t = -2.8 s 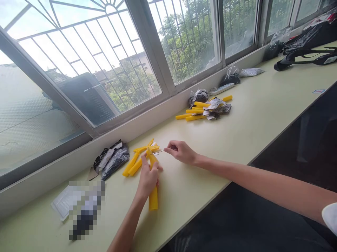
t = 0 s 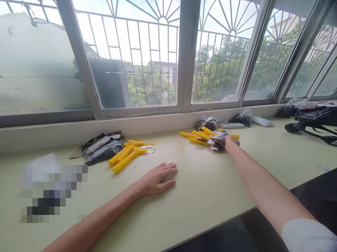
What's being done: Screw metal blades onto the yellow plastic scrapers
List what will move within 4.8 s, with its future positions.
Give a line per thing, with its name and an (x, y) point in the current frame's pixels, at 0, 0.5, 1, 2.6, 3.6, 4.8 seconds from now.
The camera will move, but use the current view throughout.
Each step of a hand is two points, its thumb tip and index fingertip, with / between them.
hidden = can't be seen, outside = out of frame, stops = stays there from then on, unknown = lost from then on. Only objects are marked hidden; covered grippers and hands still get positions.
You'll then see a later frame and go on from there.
small metal screwdriver: hidden hidden (184, 156) hidden (178, 157) (172, 167)
yellow plastic scraper: hidden hidden (160, 179) hidden (144, 186) (149, 190)
black and white plastic wrapper: hidden hidden (177, 172) (109, 139) (109, 149) (109, 149)
left hand: (175, 182)/(182, 170) (170, 174)/(175, 164) (191, 195)/(176, 151) (120, 144)/(109, 137) (155, 172)/(149, 156) (162, 172)/(159, 161)

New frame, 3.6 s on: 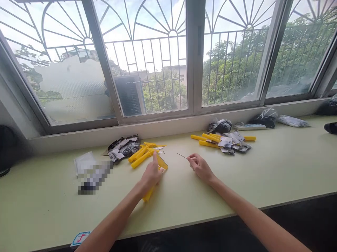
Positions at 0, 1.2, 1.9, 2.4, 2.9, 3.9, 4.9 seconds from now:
small metal screwdriver: (184, 157) (178, 166) (176, 165) (173, 159) (174, 160) stops
yellow plastic scraper: (155, 180) (159, 183) (159, 182) (160, 174) stops
left hand: (164, 169)/(159, 155) (169, 169)/(168, 160) (166, 167)/(165, 161) (164, 162)/(162, 155) (166, 159)/(164, 158) stops
right hand: (187, 158)/(188, 162) (183, 165)/(179, 166) (180, 166)/(181, 172) (175, 159)/(177, 162) (174, 159)/(177, 161) (176, 160)/(179, 161) (179, 155)/(179, 159)

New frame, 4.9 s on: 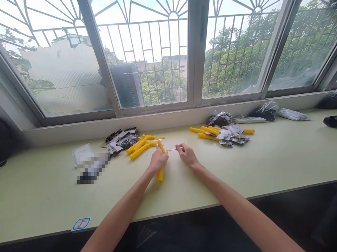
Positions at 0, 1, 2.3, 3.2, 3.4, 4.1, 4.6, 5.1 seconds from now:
yellow plastic scraper: (161, 165) (161, 165) (160, 165) (160, 164) (155, 163) (154, 166) (153, 164) (155, 168)
left hand: (167, 152)/(163, 150) (167, 153)/(163, 150) (167, 153)/(162, 149) (166, 153)/(161, 149) (160, 154)/(157, 146) (162, 154)/(162, 150) (162, 151)/(159, 151) (167, 156)/(166, 152)

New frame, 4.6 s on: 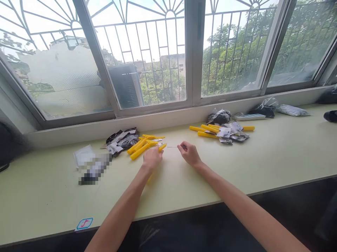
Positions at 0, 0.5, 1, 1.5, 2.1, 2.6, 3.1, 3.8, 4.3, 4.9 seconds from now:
small metal screwdriver: (174, 147) (175, 145) (174, 148) (174, 147) (173, 148) (173, 147) (174, 145) (164, 143) stops
yellow plastic scraper: (153, 164) (155, 168) (156, 169) stops
left hand: (162, 151)/(159, 151) (167, 155)/(166, 152) (167, 156)/(167, 150) (167, 154)/(167, 149) (167, 154)/(166, 148) (167, 153)/(167, 148) (168, 153)/(167, 148) (164, 153)/(162, 149) stops
right hand: (178, 146)/(181, 151) (179, 143)/(182, 149) (177, 146)/(181, 150) (177, 145)/(181, 151) (176, 146)/(180, 153) (176, 144)/(180, 151) (177, 143)/(179, 145) (167, 133)/(167, 139) (166, 138)/(169, 142) (167, 137)/(171, 142)

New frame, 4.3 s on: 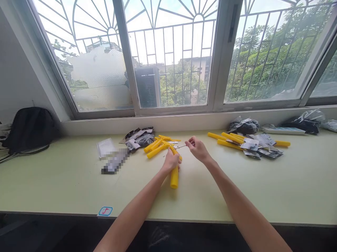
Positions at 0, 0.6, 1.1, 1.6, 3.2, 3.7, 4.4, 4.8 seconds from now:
small metal screwdriver: (183, 146) (184, 146) (185, 146) (185, 146) (187, 152) (184, 152) (192, 152) (191, 153)
yellow plastic scraper: (174, 170) (174, 171) (174, 171) (174, 170) (161, 162) (154, 156) (158, 166) (154, 165)
small yellow clamp plate: hidden hidden hidden hidden (171, 157) (171, 157) (177, 163) (175, 159)
left hand: (180, 154)/(176, 150) (181, 155)/(176, 150) (181, 155)/(177, 150) (180, 154)/(176, 149) (167, 145)/(162, 145) (161, 146)/(153, 139) (182, 167)/(177, 163) (178, 159)/(175, 163)
right hand: (186, 141)/(188, 145) (187, 140)/(191, 145) (187, 140)/(191, 146) (187, 139)/(189, 146) (192, 147)/(193, 150) (187, 149)/(188, 153) (196, 150)/(195, 153) (196, 149)/(195, 153)

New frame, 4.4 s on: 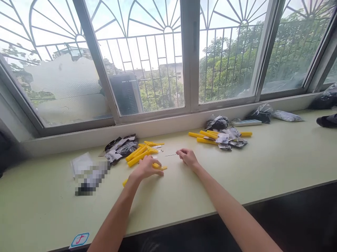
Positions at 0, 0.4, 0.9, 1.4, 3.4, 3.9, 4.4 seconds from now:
small metal screwdriver: (174, 155) (174, 155) (174, 153) (181, 147) hidden (216, 154) (192, 154)
yellow plastic scraper: (140, 175) (136, 174) (131, 168) stops
small yellow clamp plate: (161, 168) (158, 164) (173, 165) hidden (157, 155) (157, 155) hidden
yellow plastic scraper: hidden hidden hidden hidden (191, 146) (196, 159) (179, 176)
black and white plastic wrapper: hidden hidden hidden hidden (197, 148) (174, 153) (118, 148)
left hand: (165, 172)/(161, 168) (162, 164)/(159, 168) (169, 162)/(168, 154) (169, 164)/(171, 154) (199, 159)/(188, 144) (171, 158)/(172, 153) (162, 153)/(164, 154)
right hand: (177, 152)/(177, 155) (177, 151)/(177, 155) (178, 150)/(179, 153) (185, 145)/(185, 149) (206, 146)/(209, 149) (212, 158)/(215, 161) (194, 164)/(197, 166)

